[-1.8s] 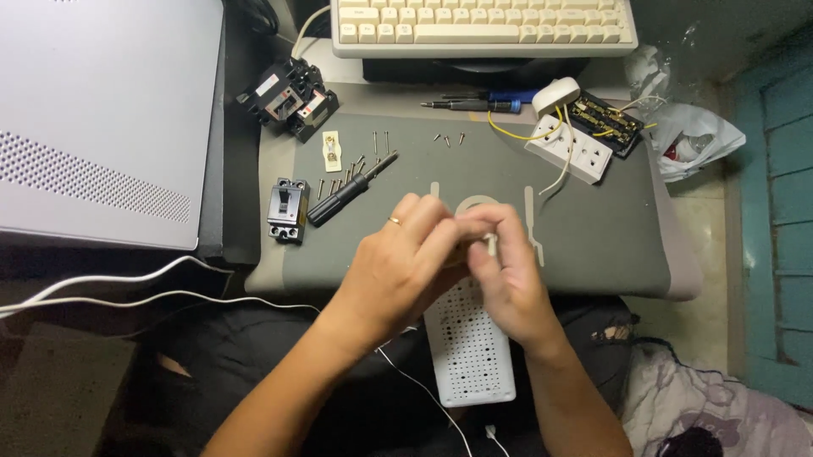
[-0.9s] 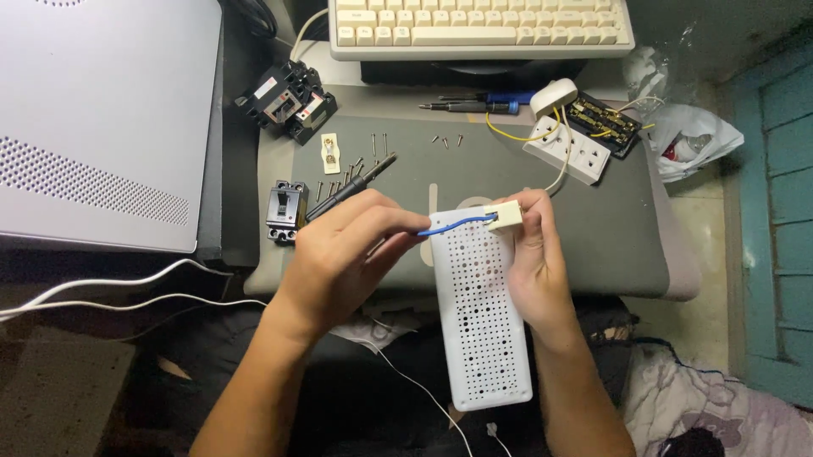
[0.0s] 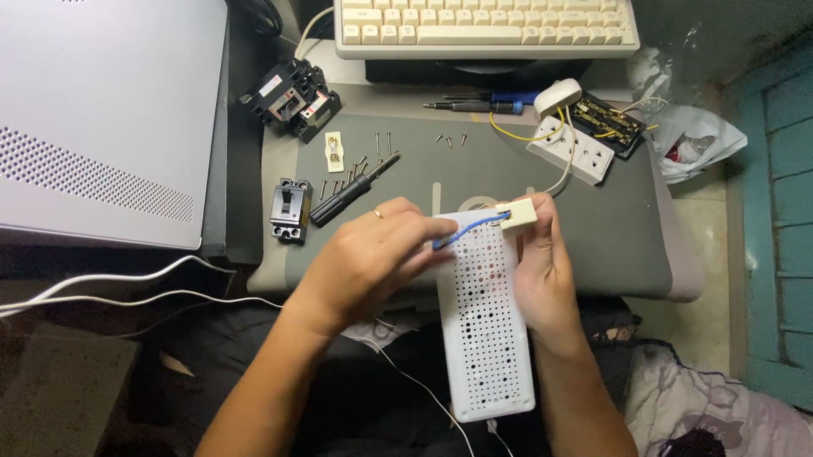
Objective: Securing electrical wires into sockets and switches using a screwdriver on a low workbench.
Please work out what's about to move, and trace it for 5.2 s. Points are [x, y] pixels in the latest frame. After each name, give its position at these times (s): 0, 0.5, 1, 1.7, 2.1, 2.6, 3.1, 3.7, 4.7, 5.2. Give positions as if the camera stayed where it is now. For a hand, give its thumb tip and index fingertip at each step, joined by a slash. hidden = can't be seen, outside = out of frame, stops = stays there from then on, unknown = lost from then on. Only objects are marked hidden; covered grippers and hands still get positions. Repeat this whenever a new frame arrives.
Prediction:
white perforated plastic board: [485, 315] [485, 315] [485, 340] [485, 351] [498, 357] [497, 358] [496, 358] [496, 360] [481, 304] [477, 300]
cream fuse holder: [516, 213] [516, 212] [482, 227] [479, 235] [478, 236] [480, 237] [476, 231] [477, 235] [491, 247] [491, 243]
blue wire: [467, 227] [474, 220] [454, 235] [434, 249] hidden hidden hidden hidden [466, 204] [467, 196]
left hand: [444, 240]/[452, 227] [454, 234]/[448, 230] [453, 236]/[456, 225] [450, 254]/[461, 223] [451, 262]/[451, 243] [450, 264]/[454, 243] [452, 254]/[451, 238] [451, 255]/[451, 240] [463, 254]/[452, 252] [463, 251]/[462, 243]
right hand: [561, 211]/[507, 219] [561, 210]/[511, 213] [524, 212]/[481, 226] [510, 230]/[467, 232] [515, 226]/[475, 224] [518, 230]/[471, 235] [517, 229]/[472, 222] [520, 229]/[474, 225] [499, 263]/[497, 204] [492, 253]/[493, 236]

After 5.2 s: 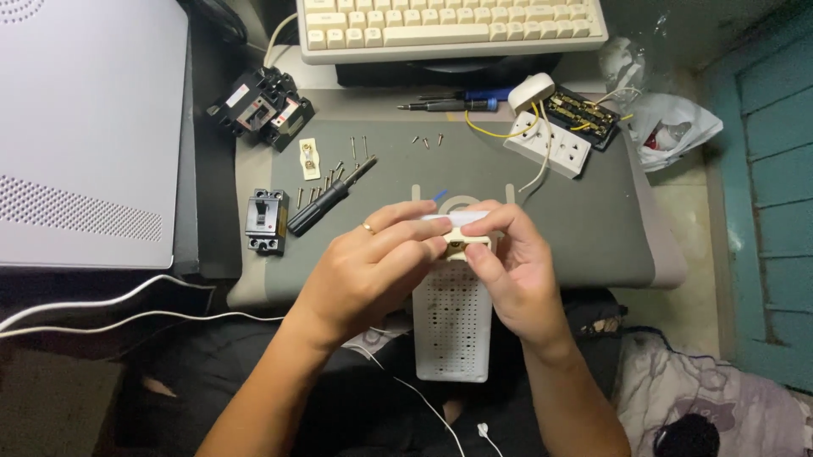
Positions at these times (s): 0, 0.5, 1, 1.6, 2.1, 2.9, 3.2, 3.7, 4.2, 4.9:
white perforated plastic board: [453, 302] [454, 288] [464, 275] [469, 274] [469, 273] [465, 282] stops
cream fuse holder: [465, 244] [459, 232] [465, 215] [468, 216] [468, 217] [463, 223] [459, 237] [461, 237] [465, 234] [470, 231]
blue wire: [440, 197] [440, 190] [465, 179] [468, 172] [476, 174] [485, 189] [486, 194] [491, 195] [492, 189] [498, 187]
black-handled screwdriver: [333, 197] [333, 197] [329, 191] [327, 182] [365, 233] [411, 243] [415, 257] stops
left hand: [436, 253]/[434, 246] [398, 244]/[388, 204] [304, 202]/[305, 195] [306, 194]/[308, 189] [347, 255]/[354, 237] [406, 282]/[415, 253] [404, 280]/[411, 243] [412, 309]/[438, 260] [411, 313]/[442, 258] [413, 309]/[444, 266]
right hand: [468, 253]/[467, 236] [469, 247]/[472, 223] [469, 217]/[475, 201] [448, 236]/[471, 206] [458, 237]/[469, 207] [455, 242]/[467, 210] [449, 259]/[463, 224] [457, 262]/[467, 224] [458, 259]/[471, 220] [461, 252]/[476, 217]

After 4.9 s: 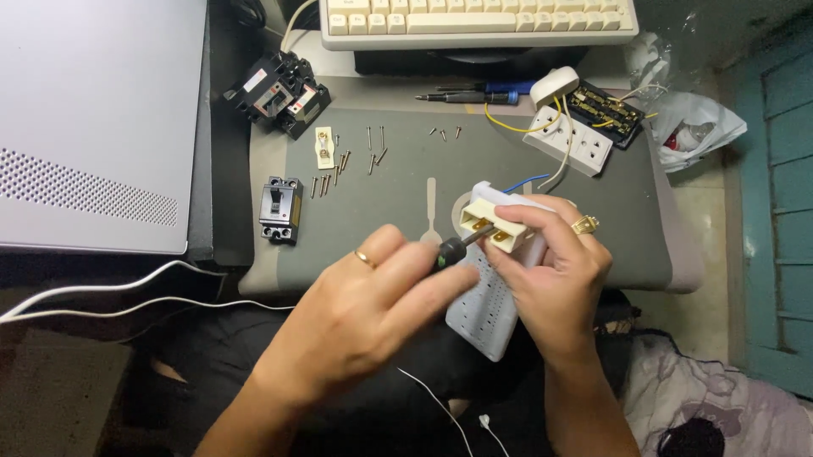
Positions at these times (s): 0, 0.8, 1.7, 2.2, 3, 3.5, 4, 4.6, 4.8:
white perforated plastic board: [488, 282] [608, 277] [580, 242] [571, 243] [556, 242] [550, 243] [550, 242] [545, 246] [544, 247]
cream fuse holder: [493, 226] [563, 294] [541, 253] [531, 253] [521, 254] [515, 256] stops
blue wire: [525, 182] [658, 186] [627, 162] [617, 161] [604, 162] [593, 160] [599, 158] [592, 169] [590, 166]
black-handled screwdriver: [448, 253] [473, 318] [497, 274] [491, 275] [471, 281] [469, 287] [461, 284] [471, 276] [452, 295]
left hand: [439, 302]/[474, 260] [459, 327]/[478, 308] [475, 308]/[499, 272] [472, 302]/[491, 272] [462, 294]/[480, 284] [459, 287]/[476, 281] [473, 304]/[475, 278] [465, 300]/[478, 262] [458, 315]/[459, 283]
right hand: [482, 247]/[501, 212] [544, 300]/[607, 316] [541, 248]/[569, 274] [527, 252]/[553, 269] [518, 249]/[541, 271] [508, 266]/[534, 271] [501, 267]/[531, 267] [497, 270]/[527, 279] [500, 267]/[529, 278]

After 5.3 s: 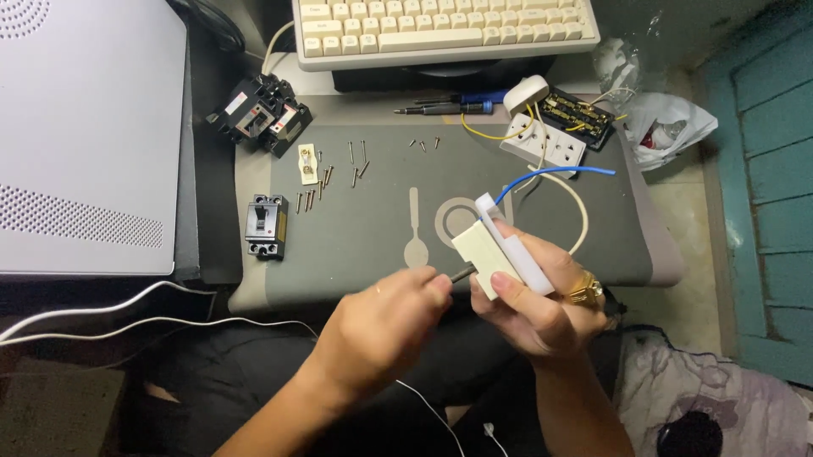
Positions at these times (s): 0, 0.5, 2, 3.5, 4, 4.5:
white perforated plastic board: [514, 248] [513, 248] [496, 254] [488, 256] stops
cream fuse holder: [485, 259] [483, 259] [471, 269] [463, 271] stops
blue wire: [551, 169] [548, 170] [519, 174] stops
black-handled screwdriver: [451, 279] [451, 280] [430, 298] [426, 300] stops
left hand: [438, 305]/[442, 281] [439, 309]/[444, 276] [421, 310]/[449, 286] [417, 311]/[434, 292] [420, 313]/[434, 293] [414, 319]/[440, 289]
right hand: [475, 271]/[501, 277] [469, 275]/[496, 280] [462, 283]/[486, 288] [454, 298]/[478, 287] [452, 296]/[473, 285] [451, 296]/[471, 284]

